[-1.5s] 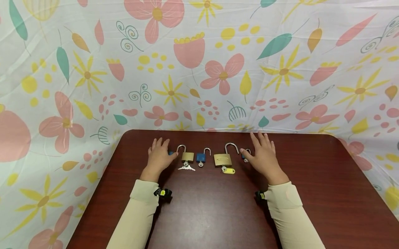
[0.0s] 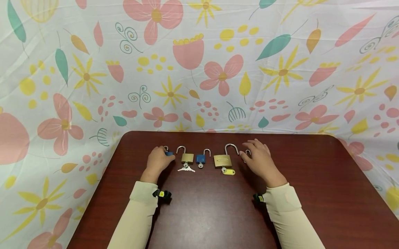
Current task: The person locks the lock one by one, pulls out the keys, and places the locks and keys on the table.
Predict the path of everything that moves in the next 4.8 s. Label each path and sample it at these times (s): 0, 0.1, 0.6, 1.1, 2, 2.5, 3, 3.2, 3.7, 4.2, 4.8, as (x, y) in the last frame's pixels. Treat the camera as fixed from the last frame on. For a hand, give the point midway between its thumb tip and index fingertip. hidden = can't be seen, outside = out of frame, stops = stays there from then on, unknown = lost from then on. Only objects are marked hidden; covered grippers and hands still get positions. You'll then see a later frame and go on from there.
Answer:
blue padlock: (169, 153) (169, 152) (175, 147) (190, 149) (205, 163) (205, 165) (203, 162) (203, 160) (204, 160) (206, 161) (211, 167)
single silver key: hidden hidden hidden hidden hidden hidden (194, 162) (194, 160) (194, 160) (196, 161) (204, 177)
left hand: (177, 155) (176, 153) (183, 148) (197, 151) (213, 165) (213, 166) (212, 163) (212, 162) (214, 161) (215, 162) (222, 170)
right hand: (249, 149) (249, 149) (244, 148) (232, 150) (219, 155) (221, 157) stops

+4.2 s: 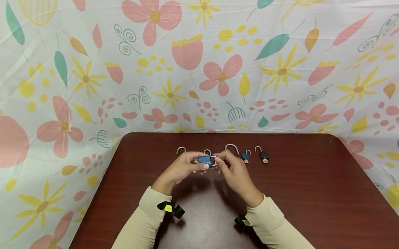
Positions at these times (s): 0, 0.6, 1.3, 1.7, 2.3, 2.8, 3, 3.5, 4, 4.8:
blue padlock: (206, 161) (211, 168) (205, 156) (205, 154) (206, 153) (200, 149) (196, 147) (191, 143) (177, 144) (169, 154)
single silver key: (196, 162) (204, 177) (209, 165) (210, 163) (211, 162) (208, 161) (208, 161) (216, 157) (238, 159) (258, 177)
left hand: (216, 163) (222, 170) (213, 154) (212, 152) (212, 152) (206, 148) (203, 145) (197, 142) (182, 143) (175, 151)
right hand: (221, 158) (220, 158) (218, 163) (216, 163) (217, 161) (214, 160) (215, 161) (224, 158) (246, 162) (266, 177)

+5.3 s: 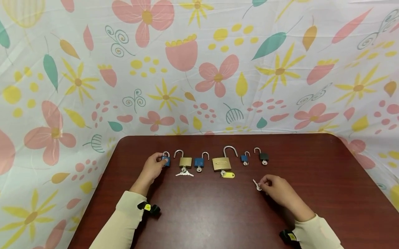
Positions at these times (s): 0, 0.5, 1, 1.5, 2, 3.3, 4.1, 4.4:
medium brass padlock: (185, 161) (185, 161) (185, 161) (185, 161) (186, 161) (185, 154) (206, 161) (209, 165)
bunch of silver keys: (185, 172) (185, 172) (185, 172) (185, 172) (185, 172) (184, 167) (200, 176) (204, 180)
left hand: (173, 157) (172, 158) (171, 158) (185, 161) (192, 161) (194, 154) (215, 163) (220, 166)
right hand: (265, 185) (266, 187) (266, 185) (266, 173) (258, 167) (231, 154) (221, 148) (221, 146)

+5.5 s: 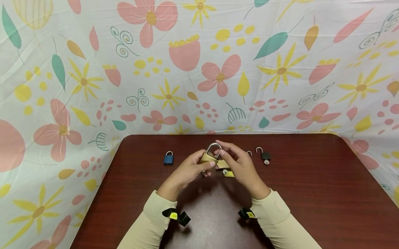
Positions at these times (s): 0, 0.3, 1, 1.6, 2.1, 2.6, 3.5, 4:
medium brass padlock: (209, 159) (209, 159) (208, 161) (208, 161) (210, 159) (206, 151) (204, 148) (204, 148)
bunch of silver keys: (204, 174) (203, 174) (202, 177) (204, 174) (206, 171) (205, 163) stops
left hand: (221, 161) (221, 160) (220, 161) (221, 161) (221, 159) (214, 149) (213, 145) (212, 144)
right hand: (225, 147) (225, 146) (223, 149) (223, 150) (221, 147) (217, 154) (216, 159) (216, 158)

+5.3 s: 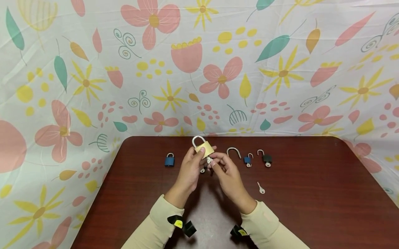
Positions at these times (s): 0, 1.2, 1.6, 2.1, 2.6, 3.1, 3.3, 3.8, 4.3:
medium brass padlock: (204, 149) (190, 145) (188, 148) (189, 155) (189, 159) stops
bunch of silver keys: (209, 163) (216, 155) (222, 150) (236, 148) (253, 157) (263, 165) (266, 167) (271, 174) (273, 179)
left hand: (212, 145) (198, 141) (197, 146) (197, 153) (196, 158) (195, 157) stops
right hand: (217, 159) (223, 152) (230, 148) (245, 146) (260, 156) (271, 165) (274, 166) (279, 172) (280, 176)

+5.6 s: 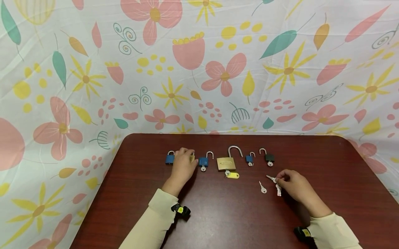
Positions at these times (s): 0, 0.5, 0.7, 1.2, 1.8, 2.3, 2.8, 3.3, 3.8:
blue padlock with key: (203, 162) (203, 162) (204, 161) (205, 161) (206, 162) (206, 160) (210, 158) (213, 158) (216, 158)
left hand: (202, 156) (209, 158) (210, 158) (212, 160) (213, 162) (213, 159) (218, 157) (220, 158) (225, 158)
right hand: (283, 179) (283, 178) (283, 175) (277, 166) (264, 158) (251, 157) (237, 154) (229, 150) (227, 146)

